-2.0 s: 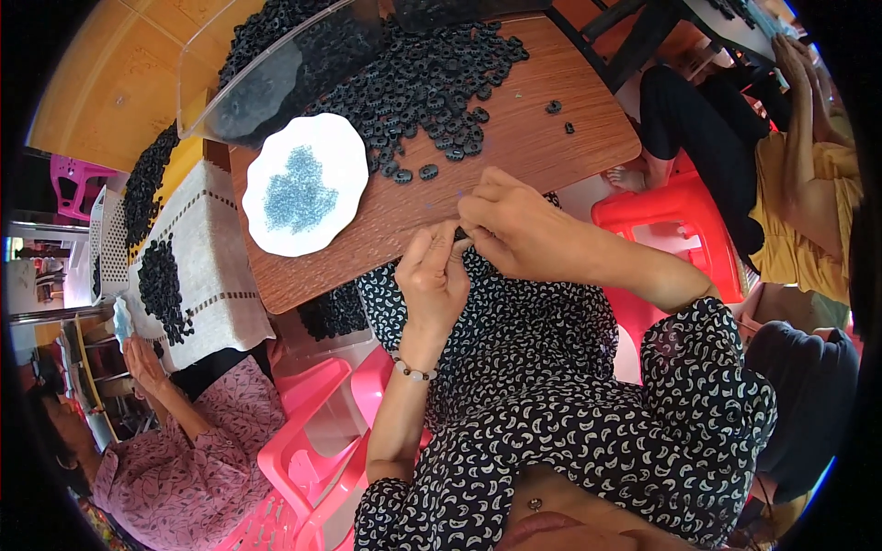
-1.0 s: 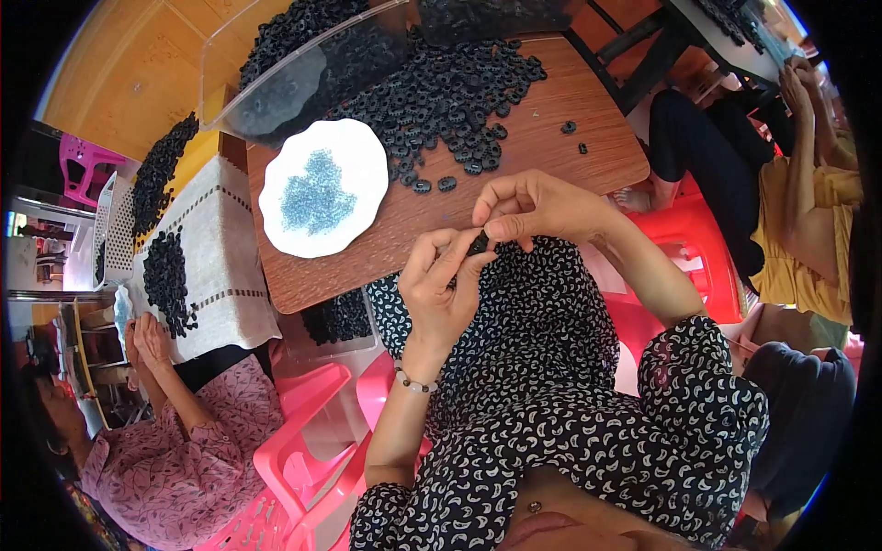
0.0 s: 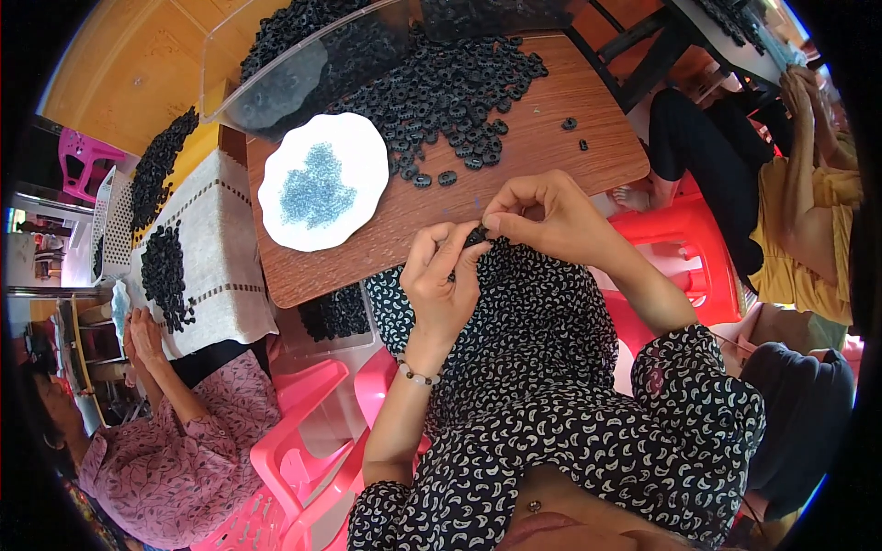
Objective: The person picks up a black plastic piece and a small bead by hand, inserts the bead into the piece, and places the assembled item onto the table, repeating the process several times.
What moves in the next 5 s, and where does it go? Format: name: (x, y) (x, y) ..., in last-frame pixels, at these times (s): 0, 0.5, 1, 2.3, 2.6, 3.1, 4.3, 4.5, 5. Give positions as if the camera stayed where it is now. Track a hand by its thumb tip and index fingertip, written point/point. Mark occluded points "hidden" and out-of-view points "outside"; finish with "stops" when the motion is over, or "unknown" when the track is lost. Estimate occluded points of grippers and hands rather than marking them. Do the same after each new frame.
black oval plastic piece: (475, 237) (474, 236) (472, 241) (479, 244) (480, 244) (480, 245) (496, 250) stops
left hand: (479, 241)/(475, 221) (476, 240)/(470, 220) (469, 243)/(470, 223) (474, 245)/(474, 228) (474, 244)/(475, 226) (473, 249)/(476, 231) (502, 257)/(492, 234) stops
right hand: (488, 225)/(491, 225) (491, 226)/(488, 227) (495, 237)/(498, 235) (498, 245)/(505, 239) (497, 241)/(499, 238) (492, 247)/(497, 240) (512, 227)/(471, 260) (514, 235)/(475, 260) (507, 229)/(467, 257)

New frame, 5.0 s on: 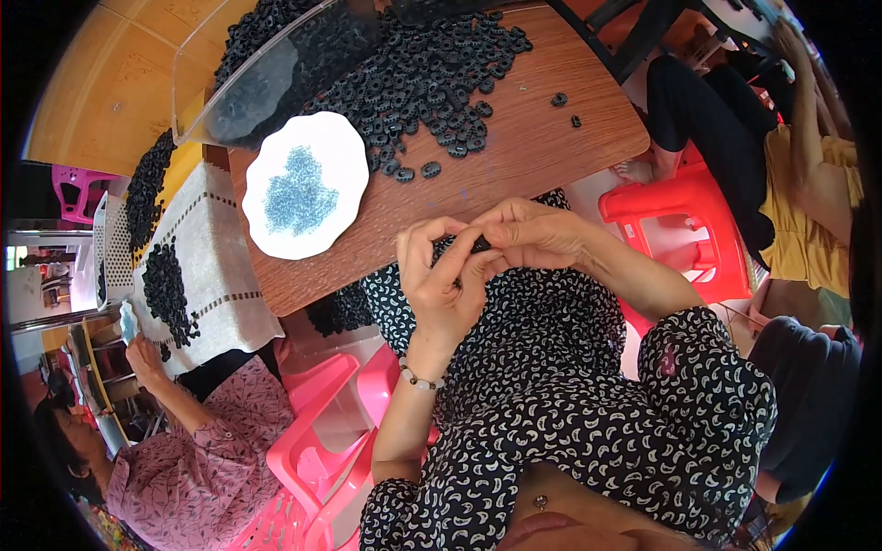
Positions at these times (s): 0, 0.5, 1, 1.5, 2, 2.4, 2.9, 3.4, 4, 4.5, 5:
black oval plastic piece: (482, 242) (468, 228) (467, 223) hidden hidden hidden hidden hidden hidden hidden hidden
black oval plastic piece: (430, 169) (430, 169) (430, 169) (430, 169) (430, 169) (433, 170) (442, 209) (437, 216) (427, 216) (400, 219) (410, 215)
left hand: (488, 248)/(480, 229) (475, 243)/(456, 221) (474, 238)/(456, 214) (459, 224)/(455, 219) (457, 231)/(451, 233) (452, 223)/(447, 222) (443, 221)/(432, 205) (445, 229)/(421, 195) (430, 223)/(427, 198) (385, 224)/(404, 197) (398, 217)/(422, 200)
right hand: (494, 219)/(456, 251) (492, 172)/(463, 249) (468, 217)/(471, 242) outside (417, 102)/(425, 94) (445, 177)/(434, 156) (456, 215)/(448, 195) (450, 226)/(438, 204) (444, 220)/(434, 208) (397, 160)/(397, 157) (339, 195)/(330, 184)

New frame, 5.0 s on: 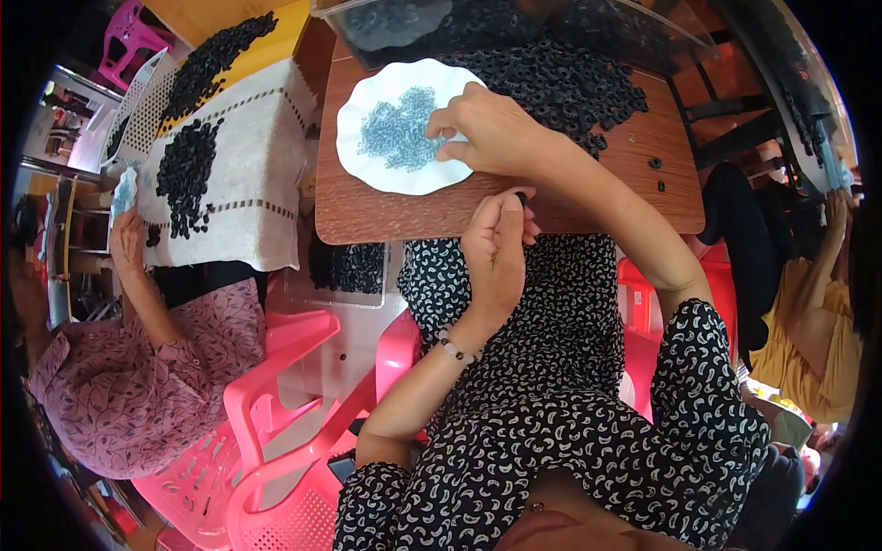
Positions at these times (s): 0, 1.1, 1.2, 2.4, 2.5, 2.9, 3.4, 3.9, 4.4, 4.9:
black oval plastic piece: (521, 200) (508, 194) (508, 193) (512, 205) (514, 205) (538, 210) (562, 230) (522, 195) stops
tiny clear bluish bead: hidden (425, 100) (432, 105) (519, 195) hidden hidden hidden hidden hidden hidden
small black plastic insert: hidden hidden hidden hidden hidden hidden hidden hidden (545, 140) (553, 190)
left hand: (511, 197)/(531, 193) (501, 194)/(513, 178) (502, 193)/(514, 178) (498, 202)/(512, 190) (500, 202)/(515, 190) (526, 205)/(539, 200) (556, 234)/(563, 221) (514, 198)/(527, 181) (516, 200)/(527, 180) (507, 198)/(533, 189)
right hand: (445, 152)/(437, 137) (432, 106)/(429, 99) (437, 110)/(435, 101) (530, 204)/(516, 185) (532, 208)/(518, 185) (549, 221)/(542, 197) (574, 243)/(568, 219) (525, 146)/(536, 138) (547, 142)/(553, 144) (562, 186)/(543, 177)

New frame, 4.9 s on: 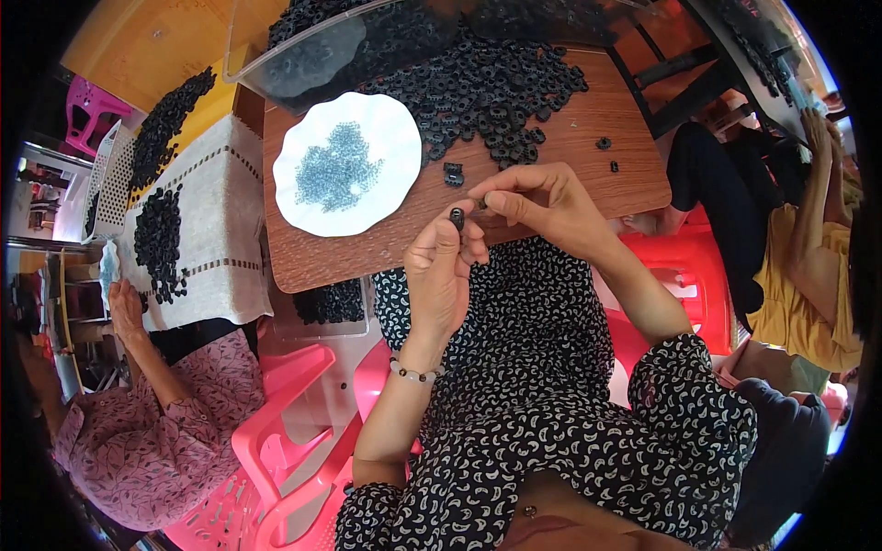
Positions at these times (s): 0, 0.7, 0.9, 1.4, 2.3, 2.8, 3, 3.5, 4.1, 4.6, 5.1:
black oval plastic piece: (456, 218) (471, 226) (472, 227) (479, 229) (488, 232) (485, 231) (489, 229) (494, 243) (493, 250) (489, 241) (491, 234)
small black plastic insert: (482, 202) (487, 224) (488, 227) hidden hidden hidden hidden hidden hidden hidden hidden
left hand: (440, 220)/(469, 202) (478, 233)/(475, 206) (482, 233)/(476, 207) (486, 234)/(482, 209) (491, 239)/(489, 219) (491, 236)/(488, 214) (492, 238)/(489, 212) (501, 246)/(499, 223) (502, 252)/(494, 228) (508, 255)/(484, 221) (503, 248)/(488, 216)
right hand: (490, 197)/(471, 191) (500, 229)/(484, 215) (502, 235)/(486, 218) (502, 230)/(491, 217) (502, 233)/(496, 224) (501, 230)/(493, 219) (503, 231)/(493, 220) (506, 241)/(473, 208) (510, 259)/(462, 230) (511, 218)/(464, 219) (491, 244)/(497, 247)

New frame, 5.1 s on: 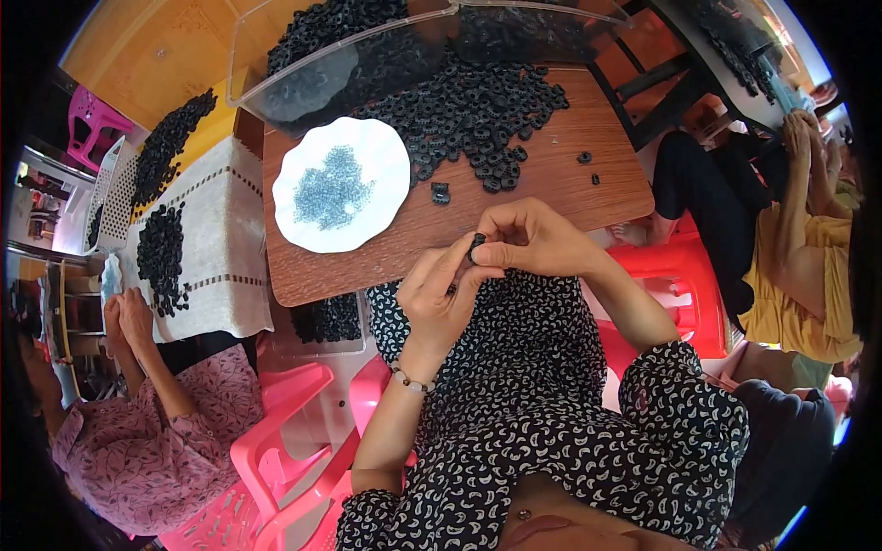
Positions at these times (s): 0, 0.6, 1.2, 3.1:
black oval plastic piece: (477, 248) outside hidden hidden
black oval plastic piece: (440, 187) (440, 187) (440, 187) (463, 237)
left hand: (488, 261)/(473, 231) (468, 242)/(468, 230) (475, 247)/(478, 238) (468, 244)/(460, 224)
right hand: (476, 257)/(483, 260) outside (475, 157)/(469, 142) (469, 209)/(470, 212)

